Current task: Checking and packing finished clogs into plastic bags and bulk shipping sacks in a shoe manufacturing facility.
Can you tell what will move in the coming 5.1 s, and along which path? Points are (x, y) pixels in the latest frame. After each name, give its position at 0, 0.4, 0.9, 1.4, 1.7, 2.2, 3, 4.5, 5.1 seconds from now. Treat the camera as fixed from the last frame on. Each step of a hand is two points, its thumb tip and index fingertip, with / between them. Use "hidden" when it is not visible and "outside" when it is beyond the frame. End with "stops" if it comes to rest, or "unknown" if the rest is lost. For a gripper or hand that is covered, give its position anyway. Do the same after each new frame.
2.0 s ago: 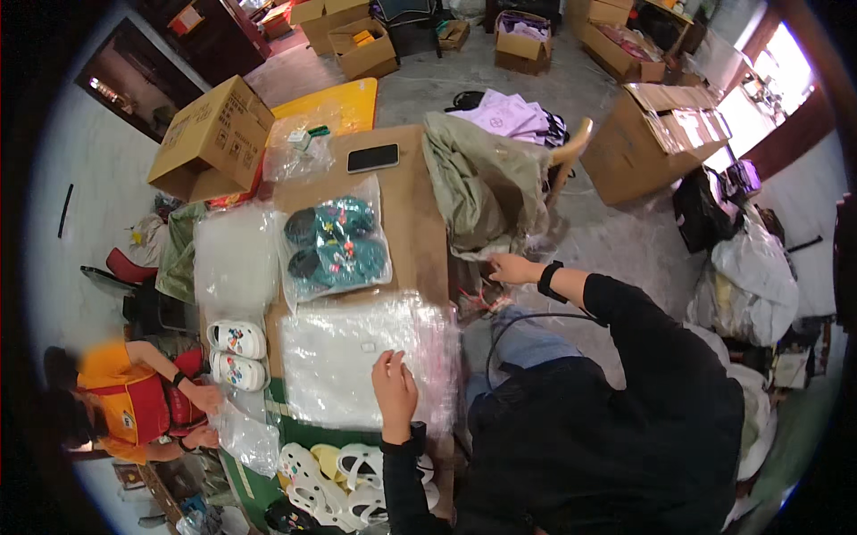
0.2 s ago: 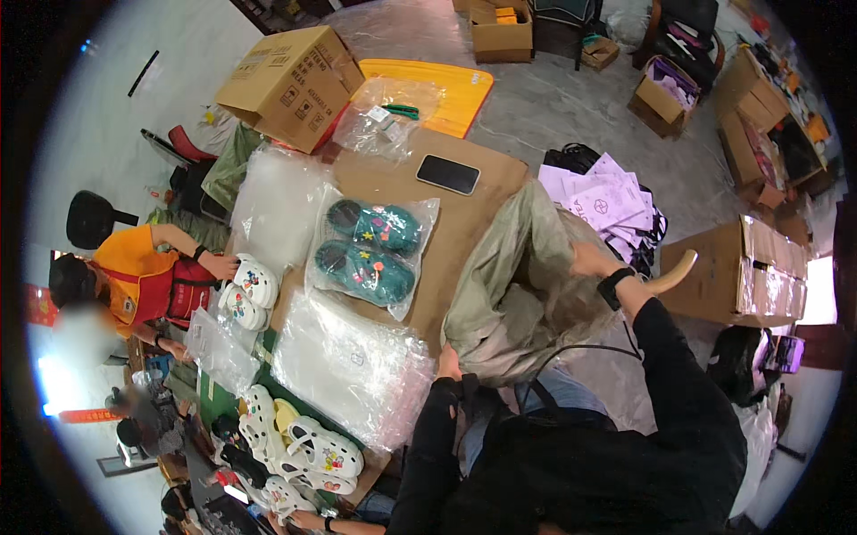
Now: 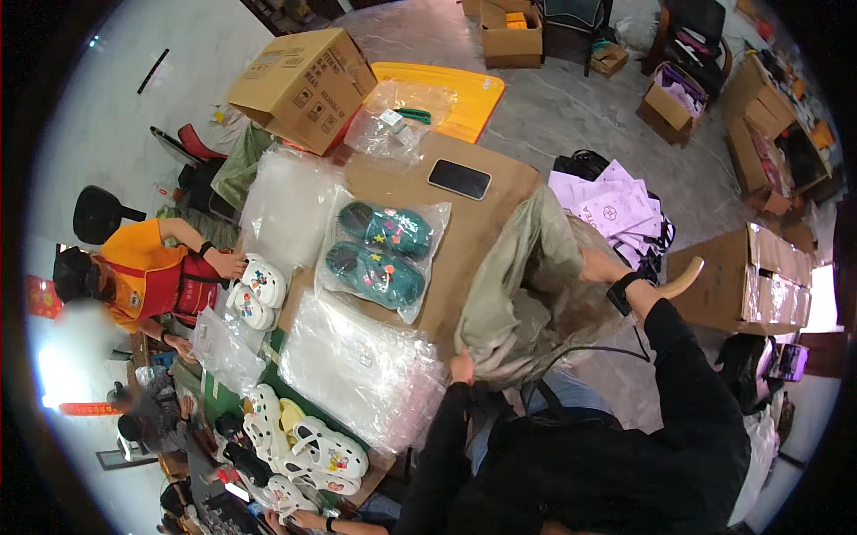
green woven sack: (533, 294) (534, 290) (534, 295) (533, 289) (559, 283) (549, 311) (536, 289) (382, 441) (382, 441)
pair of white clogs with colorful charms: (328, 457) (328, 457) (328, 457) (328, 457) (328, 457) (328, 457) (328, 457) (331, 451) (349, 443)
left hand: (471, 352)/(465, 355) (481, 370)/(472, 369) (485, 367)/(475, 355) (483, 359)/(475, 354) (461, 336)/(471, 339) (429, 333)/(428, 336) (419, 413)/(424, 411) (347, 447)/(331, 452) (347, 458)/(335, 447)
right hand: (581, 278)/(579, 251) (582, 286)/(579, 256) (578, 279)/(577, 246) (553, 257)/(557, 218) (532, 336)/(526, 312) (612, 364)/(614, 349) (564, 348)/(560, 326) (418, 393)/(401, 388) (407, 402)/(393, 398)

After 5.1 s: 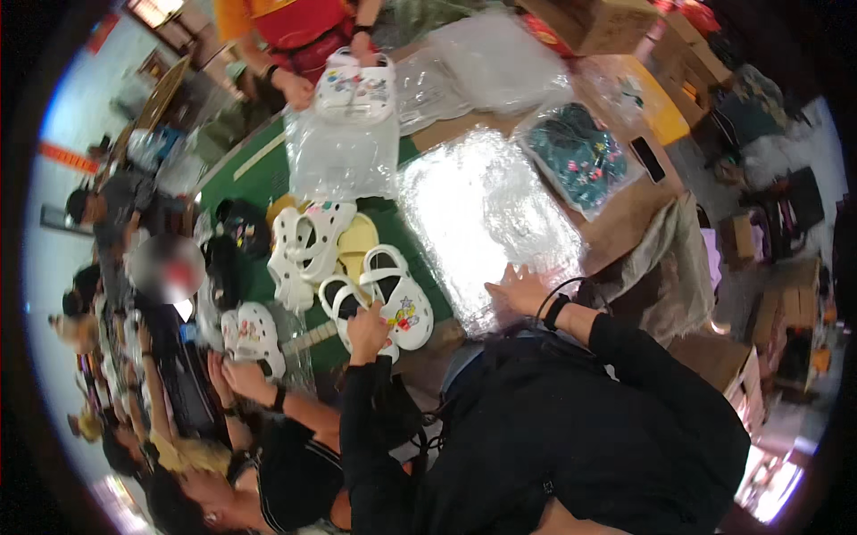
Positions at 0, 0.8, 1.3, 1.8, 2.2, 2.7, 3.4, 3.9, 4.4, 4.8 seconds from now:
pair of white clogs with colorful charms: (379, 308) (474, 241) (493, 225) (488, 227) (487, 226) (492, 226) (496, 227) (524, 186) (509, 213) (513, 222)
left hand: (387, 322)/(380, 301) (475, 239)/(482, 234) (502, 278)/(501, 274) (504, 307)/(501, 286) (500, 297)/(500, 282) (500, 302)/(503, 286) (498, 308)/(504, 291) (490, 304)/(489, 282) (493, 303)/(492, 283) (408, 291)/(393, 272)
right hand: (506, 293)/(490, 282) (515, 309)/(507, 296) (529, 258)/(520, 251) (491, 253)/(481, 233) (494, 248)/(485, 226) (477, 231)/(472, 228) (486, 241)/(485, 227) (544, 200)/(544, 189) (529, 217)/(526, 214) (464, 205)/(463, 194)

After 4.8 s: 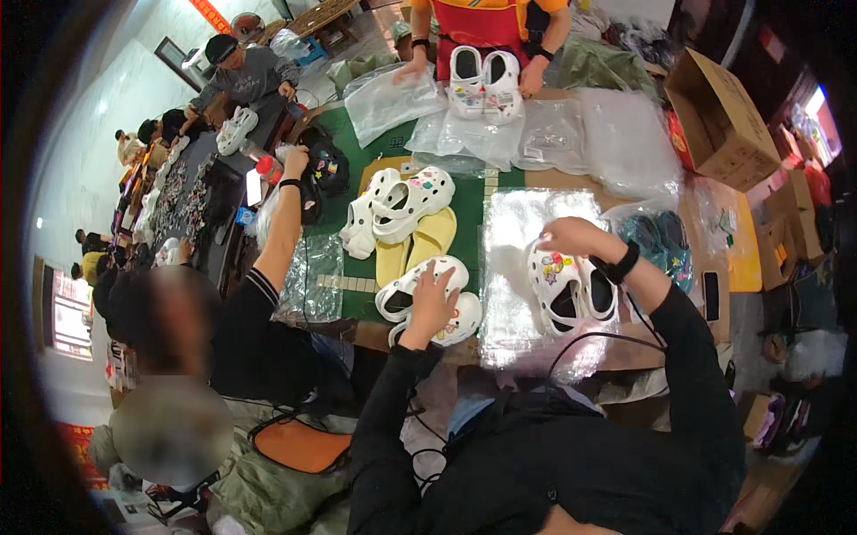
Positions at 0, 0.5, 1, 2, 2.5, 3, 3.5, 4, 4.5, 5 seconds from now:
pair of white clogs with colorful charms: (572, 288) (590, 283) stops
frosted plastic bag with printed label: (392, 102) (392, 102) (392, 102) (365, 127) (444, 170) (530, 240) (547, 265) (536, 264) (477, 278) (483, 273)
left hand: (455, 292)/(452, 270) (395, 289)/(390, 269) (388, 283)/(385, 267) (382, 293)/(381, 278) (397, 231)/(383, 207) (476, 281)/(470, 271) (480, 293)/(439, 277) (486, 242)/(487, 239) (437, 241)/(445, 222) (448, 227)/(454, 220)
right hand: (540, 248)/(544, 239) (426, 181)/(433, 167) (353, 149)/(329, 127) (387, 145)/(389, 143) (509, 184)/(497, 184) (558, 281)/(570, 268) (627, 251)/(620, 243) (592, 289)/(589, 286) (514, 252)/(504, 251) (516, 222)/(519, 223)

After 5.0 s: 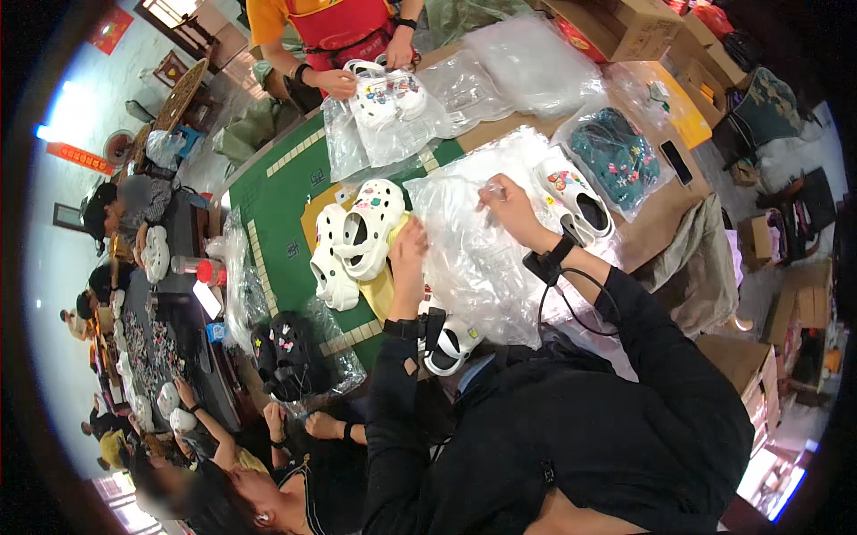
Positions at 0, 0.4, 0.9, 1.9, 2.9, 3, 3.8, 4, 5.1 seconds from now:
pair of white clogs with colorful charms: (573, 198) (573, 198) (573, 198) (573, 198) (573, 198) (573, 198) (573, 198) (573, 198) (632, 178)
frosted plastic bag with printed label: (479, 261) (490, 254) (479, 227) (499, 219) (492, 240) (490, 233) (456, 239) (455, 226) (501, 212)
left hand: (416, 235)/(418, 225) (405, 218)/(409, 214) (403, 212)/(396, 219) (451, 238)/(449, 231) (412, 238)/(409, 227) (414, 235)/(405, 224) (376, 236)/(380, 229) (357, 235)/(357, 230) (426, 262)/(419, 249)
right hand: (480, 195)/(483, 194) (490, 187)/(501, 186) (525, 130)/(521, 136) (563, 111)/(559, 112) (558, 219)/(553, 228) (559, 215)/(552, 224) (515, 233)/(503, 234) (510, 253)/(509, 253) (634, 204)/(639, 199)

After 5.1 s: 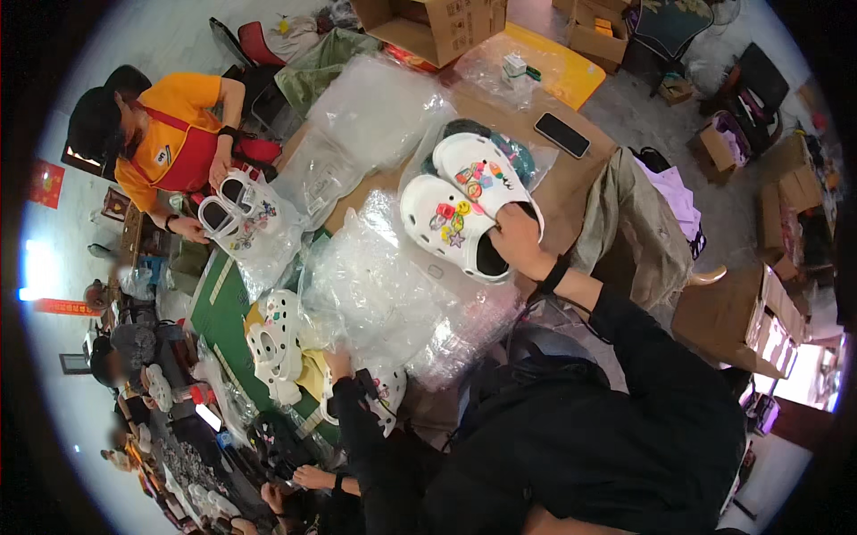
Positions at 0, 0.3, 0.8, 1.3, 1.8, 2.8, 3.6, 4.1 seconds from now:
pair of white clogs with colorful charms: (471, 207) (488, 191) (480, 197) (530, 178) (518, 242) (472, 308) (472, 312) (466, 286)
frosted plastic bag with printed label: (382, 281) (399, 285) (397, 282) (416, 269) (404, 261) (378, 253) (381, 262) (392, 267)
clear plastic bag: hidden hidden hidden (343, 333) (312, 367) stops
left hand: (343, 345)/(335, 335) (348, 323)/(348, 321) (358, 351)/(360, 349) (332, 358)/(308, 364) (452, 313)/(449, 299) (391, 311)/(390, 297) (410, 327)/(399, 293) (436, 330)/(447, 305)
right hand: (493, 228)/(497, 220) (513, 200)/(520, 198) (516, 187)/(502, 169) (562, 176)/(554, 158) (547, 240)/(537, 221) (499, 296)/(491, 287) (489, 296)/(484, 288) (477, 279)/(482, 269)

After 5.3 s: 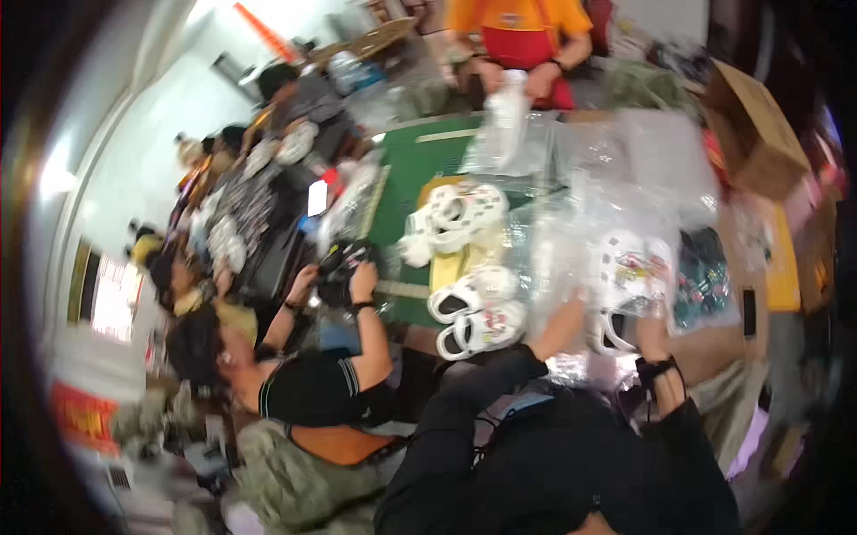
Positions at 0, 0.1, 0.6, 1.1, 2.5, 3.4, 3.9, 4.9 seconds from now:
green woven sack: (723, 401) (723, 401) (723, 401) (723, 401) (723, 401) (723, 401) (721, 392) (718, 423)
pair of white clogs with colorful charms: (629, 284) (609, 283) (591, 281) (559, 283) (666, 402) (658, 475) (682, 444) hidden
frosted plastic bag with printed label: (619, 247) (597, 245) (571, 256) (549, 276) (656, 398) (657, 474) (679, 445) hidden
left hand: (551, 319)/(549, 301) (563, 320)/(569, 296) (564, 334)/(562, 312) (525, 321)/(524, 302) (671, 398)/(675, 405) (672, 456)/(676, 450) (643, 397)/(633, 394) (662, 433)/(660, 433)
right hand: (617, 306)/(621, 299) (624, 296)/(629, 293) (602, 286)/(608, 279) (608, 337)/(618, 303) (632, 407)/(668, 383) (661, 488)/(656, 489) (690, 464)/(688, 464) (676, 417)/(675, 418)

